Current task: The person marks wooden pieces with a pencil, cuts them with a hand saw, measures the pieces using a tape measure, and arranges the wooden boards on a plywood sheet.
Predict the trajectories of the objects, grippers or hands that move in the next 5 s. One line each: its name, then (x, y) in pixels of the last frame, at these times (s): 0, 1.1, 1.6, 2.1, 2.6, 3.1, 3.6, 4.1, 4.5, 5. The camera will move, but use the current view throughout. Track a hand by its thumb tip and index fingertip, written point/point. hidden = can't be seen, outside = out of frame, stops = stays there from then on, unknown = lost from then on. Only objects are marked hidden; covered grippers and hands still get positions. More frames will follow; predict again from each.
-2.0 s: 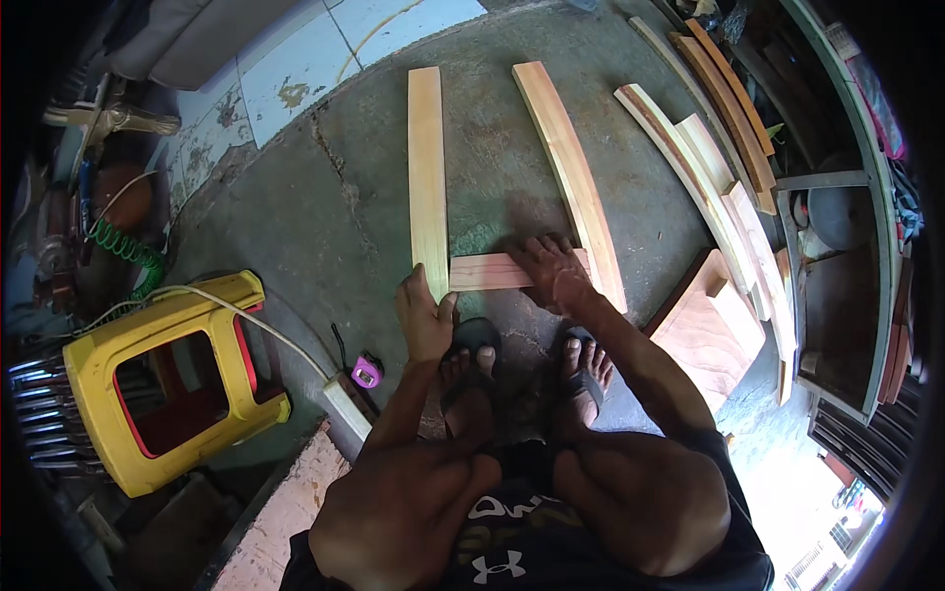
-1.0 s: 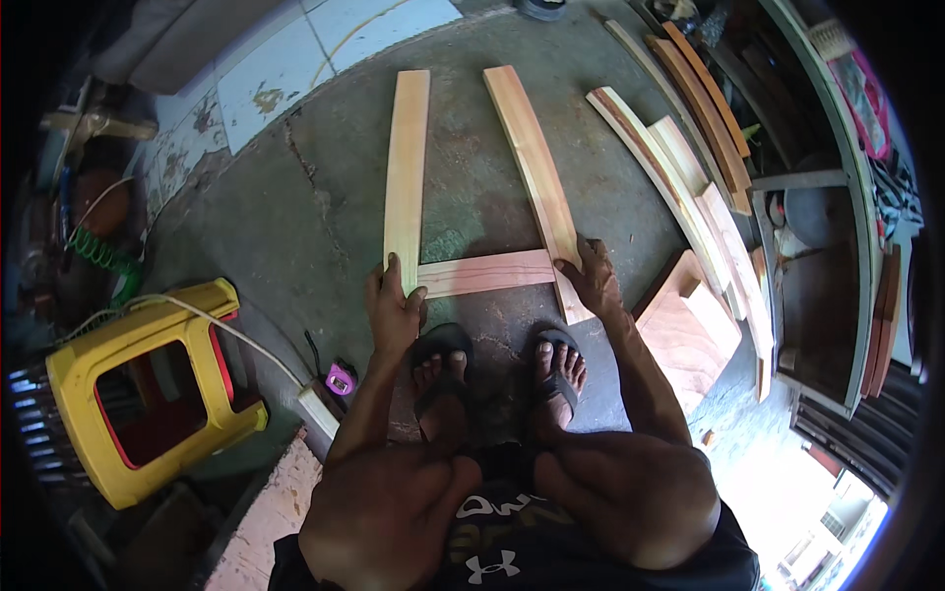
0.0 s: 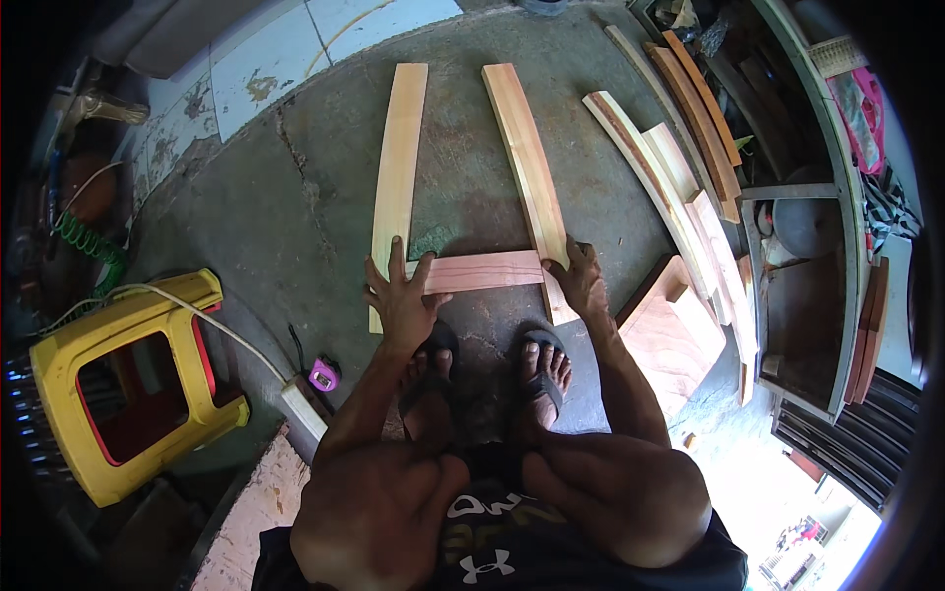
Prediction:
long pale wooden plank: (396, 186) (399, 190) (403, 186) (395, 187) (399, 185) (398, 193) (398, 193) (416, 191) (535, 206) (388, 192)
short pink wooden board: (475, 270) (472, 275) (472, 275) (472, 275) (472, 275) (469, 272) (623, 237) stops
large pale plywood sheet: hidden hidden hidden hidden hidden outside outside (183, 49) (264, 164) (398, 161)
left hand: (445, 297)/(430, 258) (414, 281)/(380, 260) (413, 274)/(382, 264) (418, 271)/(384, 267) (414, 272)/(379, 265) (311, 96)/(259, 93) (331, 45)/(299, 35) (105, 236)/(112, 223) (184, 267)/(191, 267) (310, 219)/(299, 216)
right hand: (545, 264)/(562, 233) (547, 266)/(566, 236) (544, 265)/(564, 241) (545, 269)/(567, 243) (531, 265)/(559, 239) (504, 288)/(501, 243) (513, 268)/(526, 229) (389, 246)/(416, 188) (530, 241)/(541, 183) (421, 227)/(428, 185)

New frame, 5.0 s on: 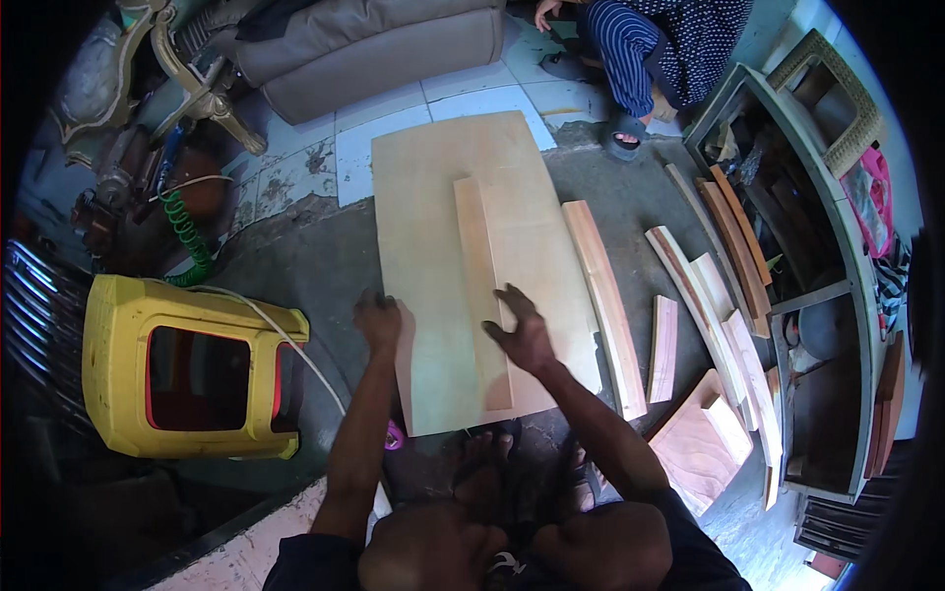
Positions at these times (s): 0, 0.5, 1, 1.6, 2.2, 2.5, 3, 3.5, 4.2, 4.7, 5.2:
long pale wooden plank: (481, 288) (442, 279) (432, 285) (432, 285) (432, 285) (432, 285) (432, 285) (458, 382) (440, 360) (433, 372) (434, 369)
long pink-streaked wooden plank: (607, 303) (592, 299) (523, 263) (584, 298) (584, 298) (584, 298) (584, 298) (563, 347) (558, 329) (558, 329) (563, 335)
short pink wooden board: (663, 349) (663, 349) (663, 349) (663, 349) (663, 349) (663, 349) (663, 349) (663, 349) (649, 331) (509, 410) (520, 424)
large pale plywood sheet: (475, 266) (468, 260) (456, 260) (488, 268) (516, 269) (496, 286) (489, 330) (492, 342) stops
left hand: (390, 298)/(379, 293) (467, 357)/(442, 316) (395, 340)/(379, 334) (416, 322)/(399, 312) (439, 323)/(420, 314) (433, 357)/(403, 343) (435, 420)/(401, 410) (484, 422)/(450, 390) (455, 414)/(432, 383) (464, 448)/(434, 421) (462, 441)/(432, 416)
right hand: (495, 325)/(507, 290) (591, 343)/(619, 311) (536, 290)/(568, 265) (576, 302)/(591, 295) (601, 290)/(609, 288) (591, 294)/(603, 291) (584, 359)/(606, 342) (562, 389)/(578, 348) (633, 358)/(659, 332) (532, 416)/(518, 383) (581, 392)/(587, 347)

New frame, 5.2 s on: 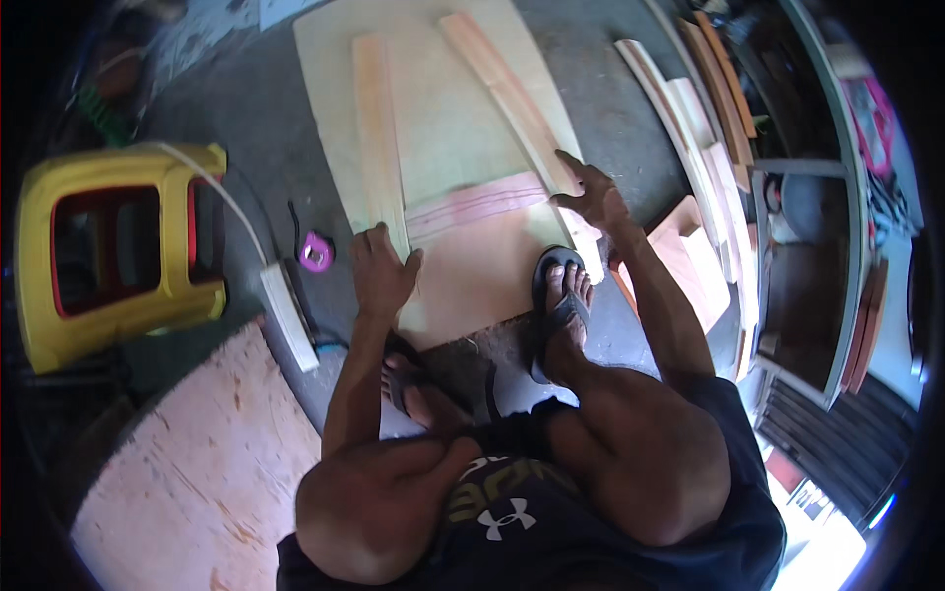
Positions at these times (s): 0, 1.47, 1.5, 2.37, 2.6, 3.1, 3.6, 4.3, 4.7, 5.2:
long pale wooden plank: (380, 155) (411, 252) (409, 252) (401, 250) (380, 256) (418, 226) (431, 229) (422, 225) (414, 222) (403, 222)
long pink-streaked wooden plank: (534, 133) (553, 166) (551, 166) (550, 159) (539, 161) (558, 166) (549, 185) (551, 184) (556, 184) (563, 178)
left hand: (417, 253)/(381, 224) (429, 300)/(392, 268) (429, 301)/(391, 270) (436, 302)/(396, 275) (398, 299)/(371, 288) (406, 318)/(385, 302) (407, 358)/(390, 333) (402, 357)/(389, 334) (397, 355)/(385, 333) (392, 336)/(374, 313)
right hand: (555, 200)/(562, 151) (570, 249)/(580, 201) (569, 249)/(579, 201) (578, 247)/(589, 201) (572, 250)/(582, 204) (602, 243)/(612, 221) (577, 298)/(580, 285) (575, 289)/(575, 280) (579, 289)/(578, 280) (591, 276)/(603, 264)

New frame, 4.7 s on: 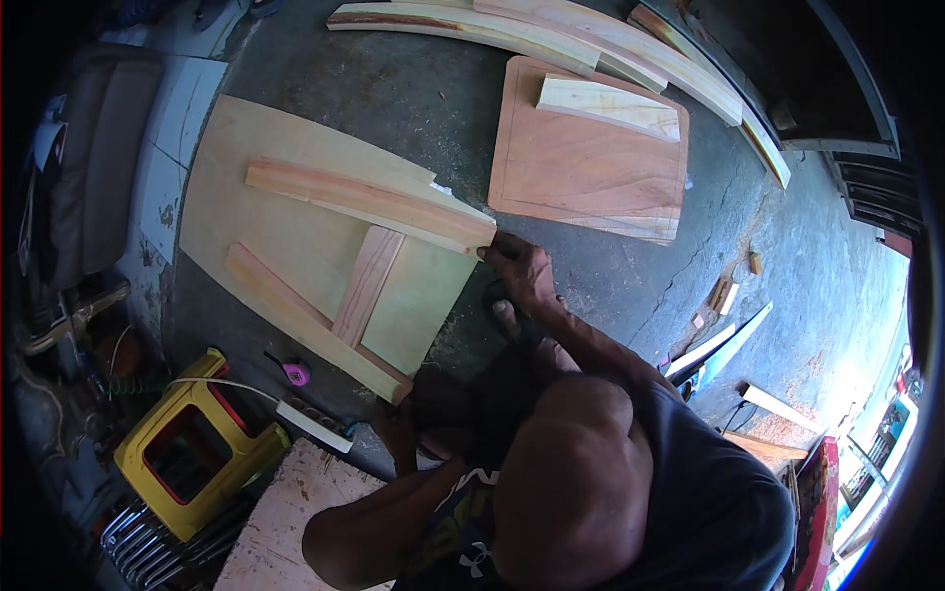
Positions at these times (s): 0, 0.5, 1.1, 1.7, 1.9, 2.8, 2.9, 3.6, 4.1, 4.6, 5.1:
long pale wooden plank: (310, 324) (312, 324) (318, 311) (320, 307) (322, 304) (332, 309) (329, 326) (310, 325) stops
long pink-streaked wooden plank: (372, 199) (358, 199) (353, 194) (350, 189) (348, 187) (358, 179) (358, 191) (373, 204) stops
left hand: (408, 401)/(391, 389) (391, 391)/(372, 381) (365, 347)/(340, 340) (364, 342)/(342, 333) (366, 342)/(342, 330) (381, 373)/(365, 363) (387, 391)/(370, 380) (347, 395)/(338, 375) (296, 371)/(295, 350) (377, 302)/(346, 257) (384, 295)/(353, 254)
right hand: (486, 252)/(490, 239) (479, 235)/(487, 211) (406, 196)/(404, 175) (409, 187)/(406, 162) (411, 181)/(405, 159) (466, 156)/(463, 126) (490, 160)/(485, 132) (530, 306)/(529, 289) (509, 266)/(507, 251) (485, 262)/(490, 244) (481, 263)/(492, 239)

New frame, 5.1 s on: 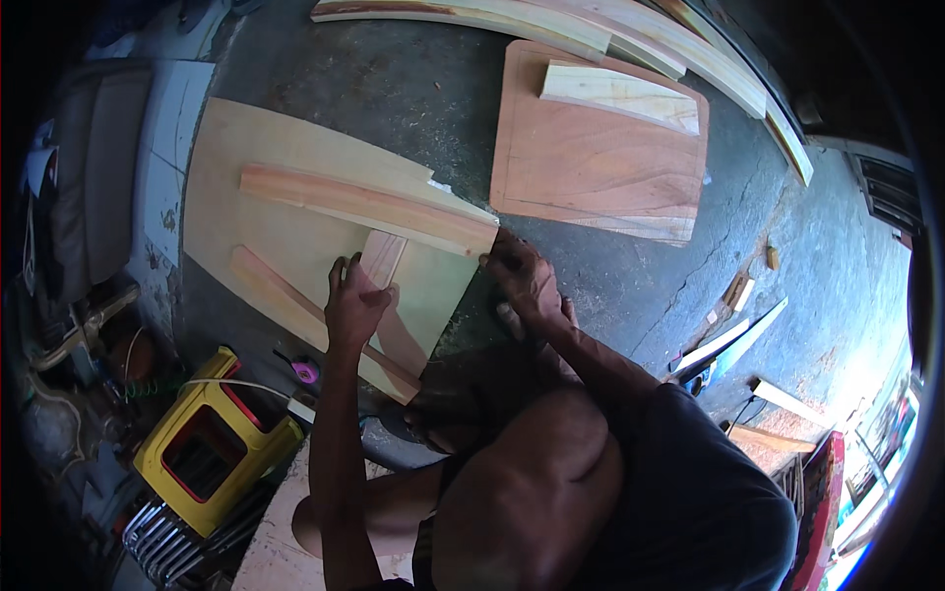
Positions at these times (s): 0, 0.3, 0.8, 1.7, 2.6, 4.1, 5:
long pink-streaked wooden plank: (371, 204) (372, 205) (367, 205) (369, 205) (373, 169) (373, 169) (366, 185)
left hand: (389, 293)/(355, 253) (404, 272)/(378, 229) (451, 251)/(458, 211) (454, 251)/(465, 211) (322, 413)/(316, 402) (425, 394)/(414, 386) (368, 335)/(349, 344)
right hand: (487, 262)/(498, 234) (504, 274)/(514, 236) (490, 276)/(494, 239) (488, 272)/(497, 238) (517, 254)/(521, 226) (510, 227)/(512, 210) (404, 214)/(400, 178)

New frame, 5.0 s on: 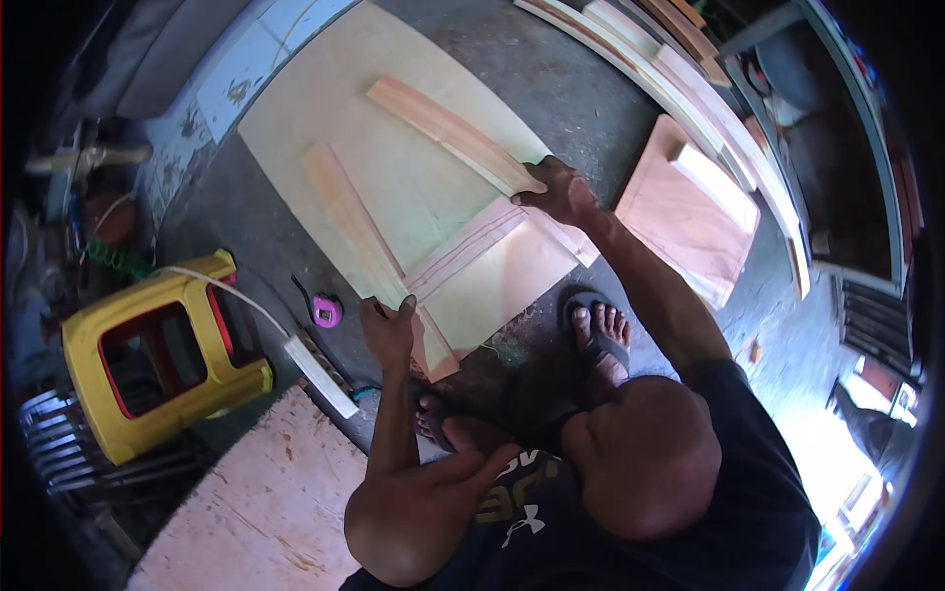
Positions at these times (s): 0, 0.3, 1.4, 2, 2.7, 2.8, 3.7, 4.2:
long pale wooden plank: (372, 256) (374, 255) (362, 261) (379, 251) (392, 237) (398, 232) stops
long pink-streaked wooden plank: (486, 157) (489, 158) (480, 159) (493, 151) (500, 137) (504, 133) stops
short pink wooden board: (464, 248) (467, 248) (456, 251) (474, 242) (486, 228) (491, 224) stops
left hand: (411, 299)/(383, 301) (411, 296)/(382, 299) (401, 293)/(370, 298) (419, 289)/(379, 291) (425, 281)/(389, 284) (428, 279)/(394, 284) (459, 383)/(465, 405) (458, 383)/(465, 401)
right hand: (519, 197)/(525, 166) (516, 202)/(522, 166) (509, 202)/(520, 167) (521, 199)/(529, 171) (529, 192)/(535, 158) (539, 193)/(547, 156) (592, 322)/(602, 337) (590, 325)/(599, 343)

